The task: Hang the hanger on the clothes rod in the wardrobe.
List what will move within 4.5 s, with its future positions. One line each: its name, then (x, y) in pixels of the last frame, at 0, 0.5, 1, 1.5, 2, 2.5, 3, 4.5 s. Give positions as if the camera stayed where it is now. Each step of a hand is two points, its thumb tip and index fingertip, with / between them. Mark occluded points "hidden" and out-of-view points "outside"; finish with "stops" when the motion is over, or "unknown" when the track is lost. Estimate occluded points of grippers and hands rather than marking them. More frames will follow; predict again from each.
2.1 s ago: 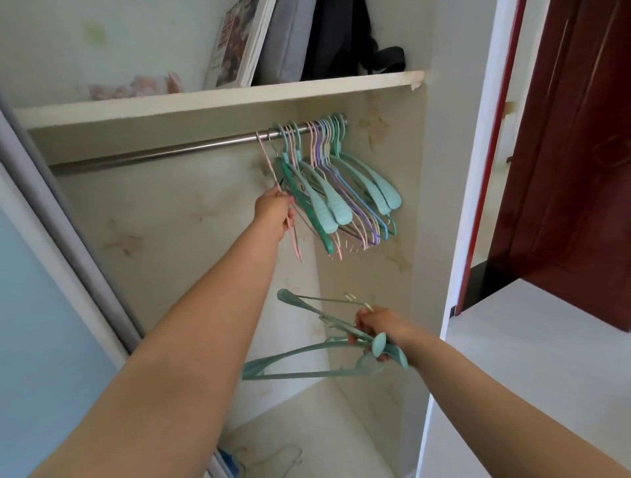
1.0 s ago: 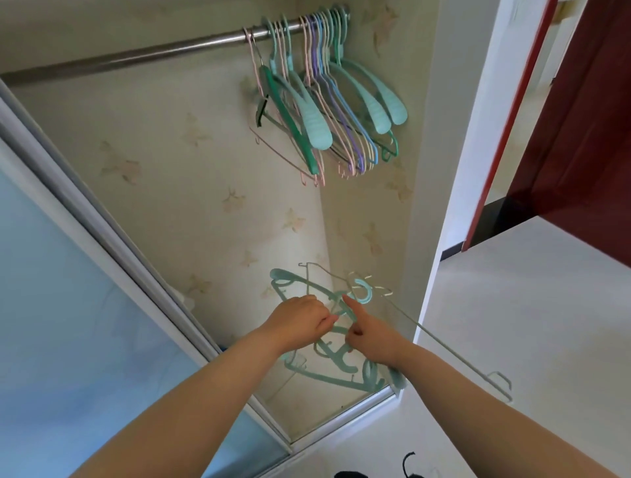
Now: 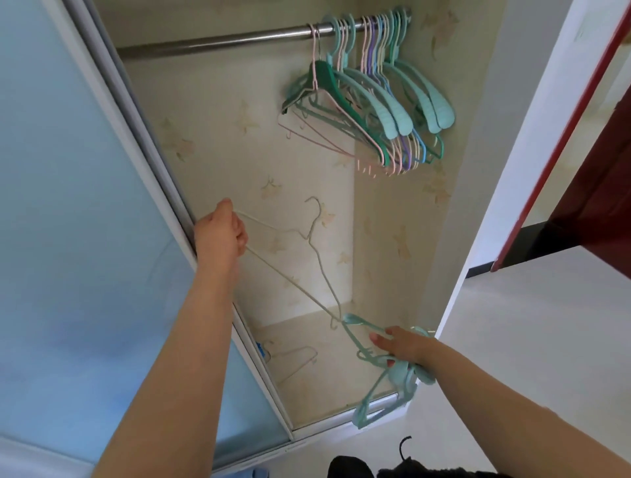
cream wire hanger: (296, 256) (312, 252) (308, 268) (270, 208) (270, 103) (328, 108) (331, 122) (331, 122)
mint plastic hanger: (375, 340) (369, 322) (360, 288) (372, 301) (372, 238) (391, 228) (344, 243) (337, 307)
mint plastic hanger: (385, 394) (350, 378) (364, 367) (358, 350) (342, 285) (358, 264) (376, 320) (400, 357)
cream wire hanger: (424, 333) (446, 418) (428, 339) (421, 371) (422, 342) (433, 337) (422, 302) (439, 316)
left hand: (230, 203)/(230, 224) (208, 178)/(227, 203) (361, 304)/(346, 313) (297, 238)/(301, 244) (294, 139)/(298, 151) (345, 126)/(333, 143) (346, 248)/(361, 260) (307, 292)/(331, 302)
right hand: (366, 332)/(384, 333) (379, 331)/(371, 352) (343, 324)/(343, 331) (348, 311)/(354, 324) (352, 247)/(359, 264) (388, 222)/(382, 242) (354, 293)/(350, 280) (392, 324)/(386, 322)

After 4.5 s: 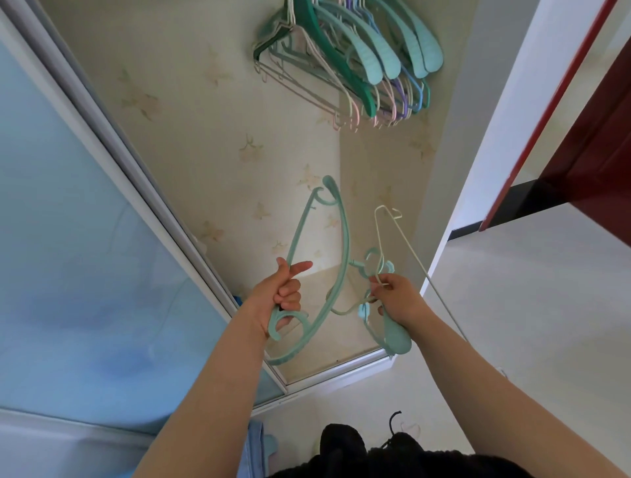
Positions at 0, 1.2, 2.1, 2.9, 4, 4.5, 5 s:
mint plastic hanger: (315, 271) (289, 282) (288, 279) (198, 121) (255, 16) stops
mint plastic hanger: (380, 317) (360, 308) (364, 274) (352, 251) (365, 228) (352, 253) (317, 293)
cream wire hanger: (419, 276) (380, 292) (397, 263) (388, 255) (394, 226) (371, 248) (363, 270)
left hand: (284, 257)/(310, 266) (261, 277)/(286, 278) (301, 278)/(305, 307) (248, 152)/(257, 173) (258, 90)/(250, 100) (375, 241)/(376, 255) (333, 274)/(337, 281)
right hand: (373, 285)/(366, 284) (362, 264)/(357, 279) (368, 238)/(368, 253) (357, 218)/(355, 220) (379, 195)/(366, 196) (363, 214)/(352, 229) (342, 237)/(334, 252)

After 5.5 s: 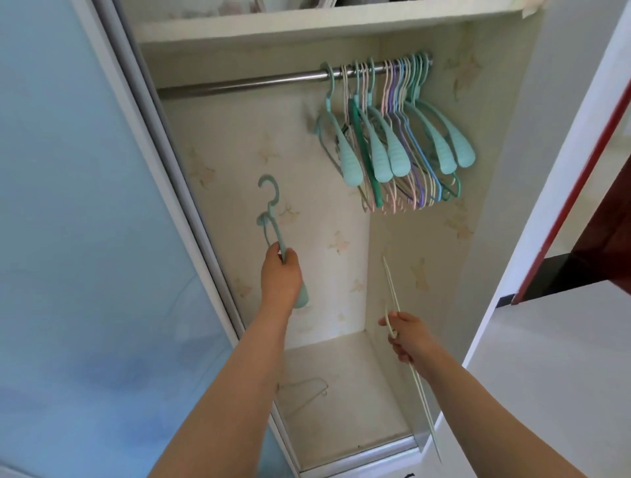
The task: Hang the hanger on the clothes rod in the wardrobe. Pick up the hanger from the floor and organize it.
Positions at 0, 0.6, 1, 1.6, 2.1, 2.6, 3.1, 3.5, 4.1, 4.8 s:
mint plastic hanger: (283, 256) (301, 144) (317, 149) (317, 149) (317, 149) (317, 149) (317, 149) (317, 149) hidden hidden
cream wire hanger: (409, 350) (402, 298) (407, 319) (348, 294) (267, 263) (279, 143) (319, 152) (300, 190) hidden hidden
left hand: (287, 250)/(291, 252) (305, 141)/(313, 144) (303, 209)/(306, 217) (312, 299)/(325, 288) (271, 281)/(269, 270) (281, 175)/(272, 154) (313, 171)/(321, 167) (338, 300)/(340, 297) (355, 412)/(354, 419) (322, 422)/(315, 418)
right hand: (390, 311)/(380, 324) (388, 274)/(377, 288) (403, 285)/(390, 286) (400, 278)/(391, 283) (379, 274)/(366, 275) (369, 266)/(350, 267) (413, 291)/(395, 288) (445, 353)/(430, 348) (438, 448)/(427, 443) (363, 439)/(359, 439)

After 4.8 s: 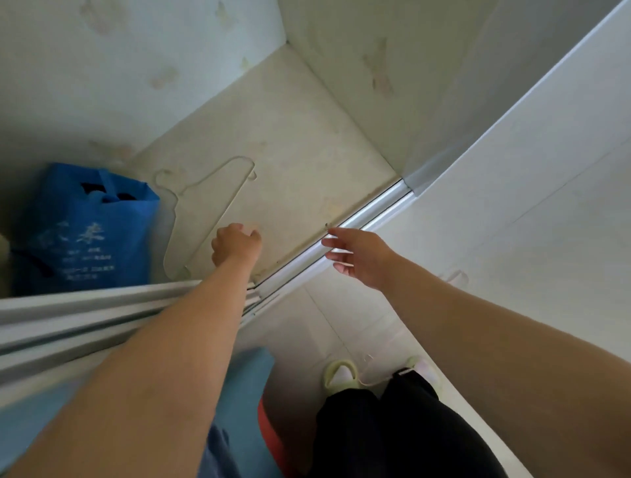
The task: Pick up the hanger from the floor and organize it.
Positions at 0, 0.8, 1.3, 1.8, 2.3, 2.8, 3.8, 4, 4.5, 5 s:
white wire hanger: (202, 212) (202, 212) (315, 224) (392, 278) outside hidden hidden hidden hidden outside
pale pink wire hanger: (449, 291) (449, 291) (449, 291) (434, 329) (550, 330) outside hidden hidden outside outside
left hand: (254, 230)/(241, 226) (238, 231)/(220, 224) (309, 222)/(306, 218) (372, 286)/(363, 294) (415, 312)/(395, 284) (414, 307)/(359, 364) unknown
right hand: (335, 232)/(327, 233) (338, 252)/(330, 257) (381, 332)/(386, 335) (456, 299)/(418, 304) (624, 326)/(565, 316) unknown

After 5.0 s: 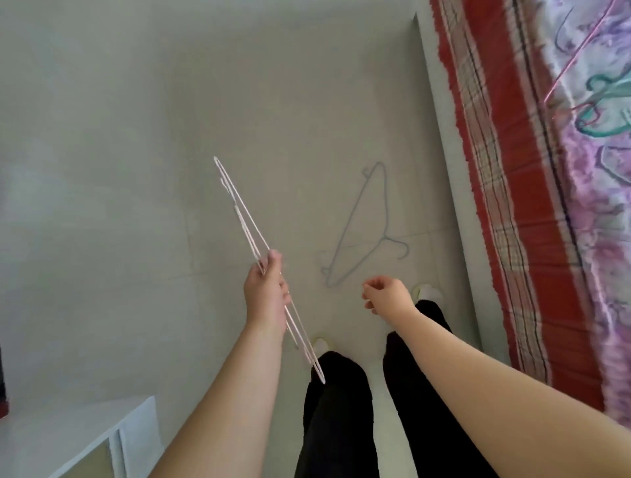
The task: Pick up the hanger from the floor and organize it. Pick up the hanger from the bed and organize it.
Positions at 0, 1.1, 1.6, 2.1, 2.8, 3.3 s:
white wire hanger: (261, 266) (303, 261) (407, 183) outside outside outside
pale pink wire hanger: (271, 271) (309, 273) (418, 249) outside outside outside
light blue wire hanger: (363, 227) (363, 222) (383, 191) outside outside outside
mint plastic hanger: (606, 106) (606, 106) (606, 106) (606, 106) (606, 106) outside
bunch of colored wire hangers: (587, 49) (587, 49) (587, 49) (587, 49) (587, 49) (595, 29)
left hand: (273, 251)/(281, 263) (304, 257)/(316, 270) (448, 186)/(466, 198) outside outside outside
right hand: (367, 287)/(363, 289) (375, 251)/(376, 244) (474, 257)/(457, 229) outside outside outside

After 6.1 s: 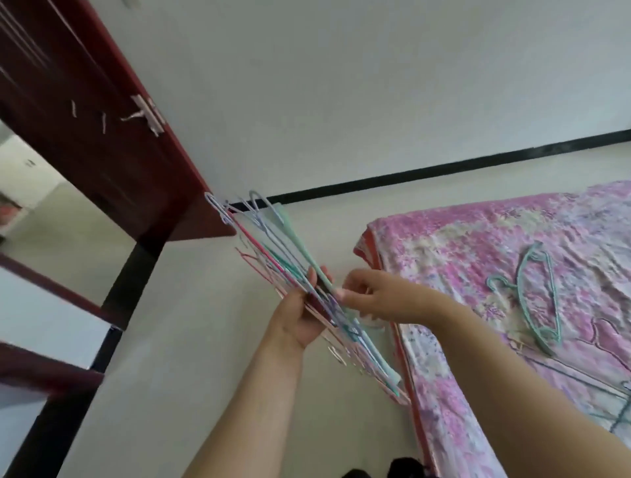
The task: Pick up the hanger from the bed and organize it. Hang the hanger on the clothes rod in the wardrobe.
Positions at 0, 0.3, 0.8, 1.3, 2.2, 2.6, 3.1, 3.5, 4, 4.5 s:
mint plastic hanger: (335, 296) (212, 469) outside outside hidden hidden hidden hidden hidden hidden
bunch of colored wire hangers: (306, 296) (234, 385) outside outside outside outside outside outside outside hidden
left hand: (328, 278)/(336, 281) (193, 384)/(200, 392) outside outside unknown
right hand: (330, 288)/(344, 299) outside/(212, 469) outside outside unknown

